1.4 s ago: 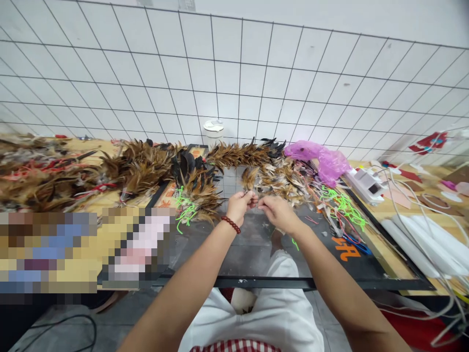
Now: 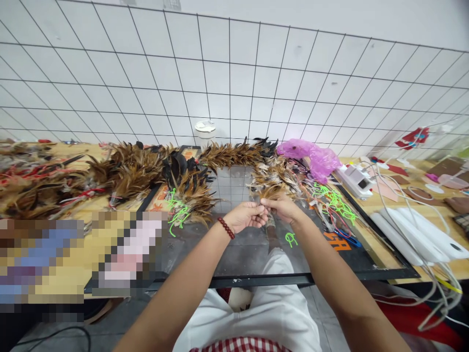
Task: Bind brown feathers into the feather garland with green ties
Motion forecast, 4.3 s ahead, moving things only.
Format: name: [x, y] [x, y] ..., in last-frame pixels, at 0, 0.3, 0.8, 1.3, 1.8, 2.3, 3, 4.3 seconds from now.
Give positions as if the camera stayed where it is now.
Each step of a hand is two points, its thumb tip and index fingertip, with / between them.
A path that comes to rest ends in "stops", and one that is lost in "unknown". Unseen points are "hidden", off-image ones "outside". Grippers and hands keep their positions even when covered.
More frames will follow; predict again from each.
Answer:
small bunch of brown feathers: [269, 195] [267, 195] [232, 181] [240, 182] [257, 191] [239, 182] [248, 185] [248, 184]
left hand: [267, 208]/[267, 213] [267, 208]/[266, 213] [242, 188]/[243, 192] [248, 193]/[250, 196] [260, 201]/[260, 207] [248, 189]/[247, 194] [255, 195]/[255, 200] [251, 193]/[250, 198]

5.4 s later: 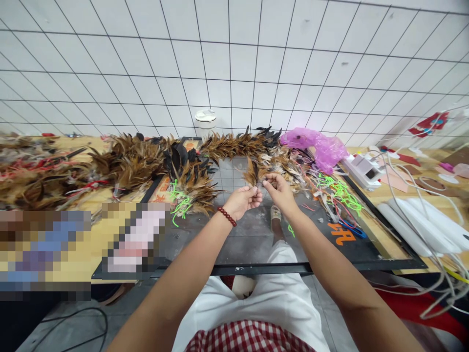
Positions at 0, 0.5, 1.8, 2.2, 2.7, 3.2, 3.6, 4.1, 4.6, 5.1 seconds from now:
small bunch of brown feathers: [252, 176] [248, 178] [240, 173] [255, 180] [235, 172] [244, 174] [255, 180] [243, 173] [244, 174] [251, 176]
left hand: [259, 189]/[259, 192] [256, 186]/[257, 188] [247, 182]/[250, 185] [257, 191]/[257, 197] [246, 179]/[246, 183] [249, 185]/[251, 188] [255, 191]/[256, 196] [249, 185]/[251, 188] [251, 185]/[252, 189] [253, 186]/[255, 189]
right hand: [265, 183]/[265, 179] [257, 191]/[261, 181] [261, 189]/[258, 189] [261, 190]/[260, 191] [268, 185]/[267, 184] [257, 189]/[257, 190] [258, 190]/[258, 191] [280, 180]/[275, 177] [269, 185]/[265, 183] [266, 191]/[263, 190]

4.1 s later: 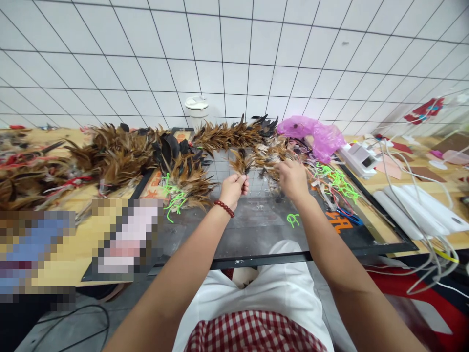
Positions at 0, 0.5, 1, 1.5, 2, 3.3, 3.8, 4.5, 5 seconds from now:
small bunch of brown feathers: [240, 164] [241, 166] [248, 168] [236, 163] [246, 169] [246, 166] [251, 169] stops
left hand: [246, 177]/[248, 180] [248, 177]/[250, 181] [251, 178]/[253, 180] [247, 172]/[245, 175] [252, 179]/[252, 182] [250, 178]/[252, 183] [259, 180]/[255, 186] stops
right hand: [278, 171]/[272, 168] [266, 176]/[262, 174] [264, 182]/[261, 182] [256, 182]/[256, 177] [260, 179]/[258, 179] [277, 172]/[279, 175] [267, 170]/[268, 174] [261, 173]/[264, 177] [260, 174]/[261, 177]

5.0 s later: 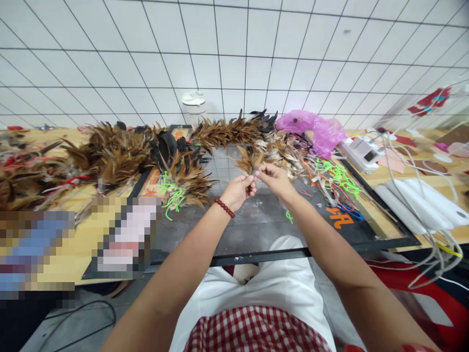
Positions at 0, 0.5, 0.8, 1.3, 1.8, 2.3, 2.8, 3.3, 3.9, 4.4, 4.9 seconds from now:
small bunch of brown feathers: [250, 163] [241, 162] [241, 163] [248, 162] [245, 163] [249, 185] [258, 187] [252, 184] [248, 196] stops
left hand: [256, 176]/[254, 181] [251, 172]/[250, 177] [249, 174]/[250, 177] [253, 176]/[252, 180] [251, 177]/[251, 180] [252, 185]/[251, 189] [257, 174]/[256, 185] [253, 172]/[253, 179] [263, 178]/[259, 185] [265, 180]/[263, 187] [262, 177]/[260, 185]
right hand: [258, 170]/[260, 173] [285, 166]/[286, 170] [271, 166]/[272, 169] [260, 172]/[263, 170] [264, 174]/[254, 165] [255, 183]/[250, 183] [253, 180]/[255, 186] [248, 182]/[252, 192] [260, 177]/[253, 166] [259, 174]/[260, 180] [292, 206]/[285, 206]

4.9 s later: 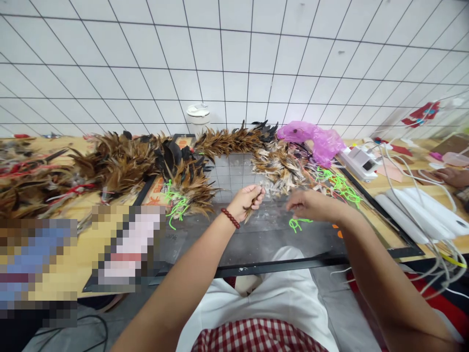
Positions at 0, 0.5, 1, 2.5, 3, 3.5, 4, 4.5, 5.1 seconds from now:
neon green tie: [295, 224] [265, 188] [267, 190] [271, 188] [268, 190] [267, 191] [269, 187] stops
left hand: [266, 186]/[263, 193] [264, 185]/[262, 191] [265, 186]/[264, 192] [264, 186]/[262, 191] [261, 184]/[261, 189] [261, 182]/[259, 187] [260, 182]/[257, 187] [264, 187]/[261, 190] [257, 180]/[257, 184]
right hand: [295, 214]/[288, 214] [268, 188]/[267, 188] [270, 189]/[268, 179] [269, 187]/[272, 187] [264, 194]/[267, 185] [269, 189]/[269, 188] [268, 188]/[271, 187] [267, 190]/[269, 184] [272, 188]/[269, 184]

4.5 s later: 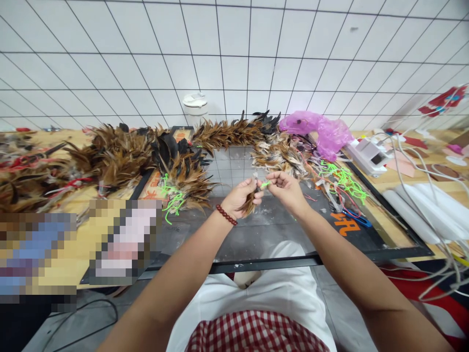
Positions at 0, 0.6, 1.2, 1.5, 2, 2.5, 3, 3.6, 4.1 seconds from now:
small bunch of brown feathers: [249, 200] [247, 193] [257, 206] [263, 212] [248, 194] [255, 202] [263, 194] stops
neon green tie: [265, 185] [265, 182] [273, 190] [273, 199] [282, 187] [268, 189] [270, 192] [272, 182] [268, 187]
left hand: [261, 182]/[258, 185] [255, 175]/[255, 179] [276, 194]/[275, 200] [284, 209]/[277, 215] [259, 177]/[258, 180] [273, 187]/[266, 194] [276, 185]/[273, 194] [267, 182]/[264, 191] [268, 191]/[265, 199]
right hand: [266, 185]/[268, 179] [270, 183]/[268, 179] [277, 179]/[274, 177] [269, 186]/[267, 185] [294, 172]/[291, 173] [271, 185]/[263, 180] [267, 183]/[269, 186] [281, 170]/[278, 176] [275, 179]/[271, 185]

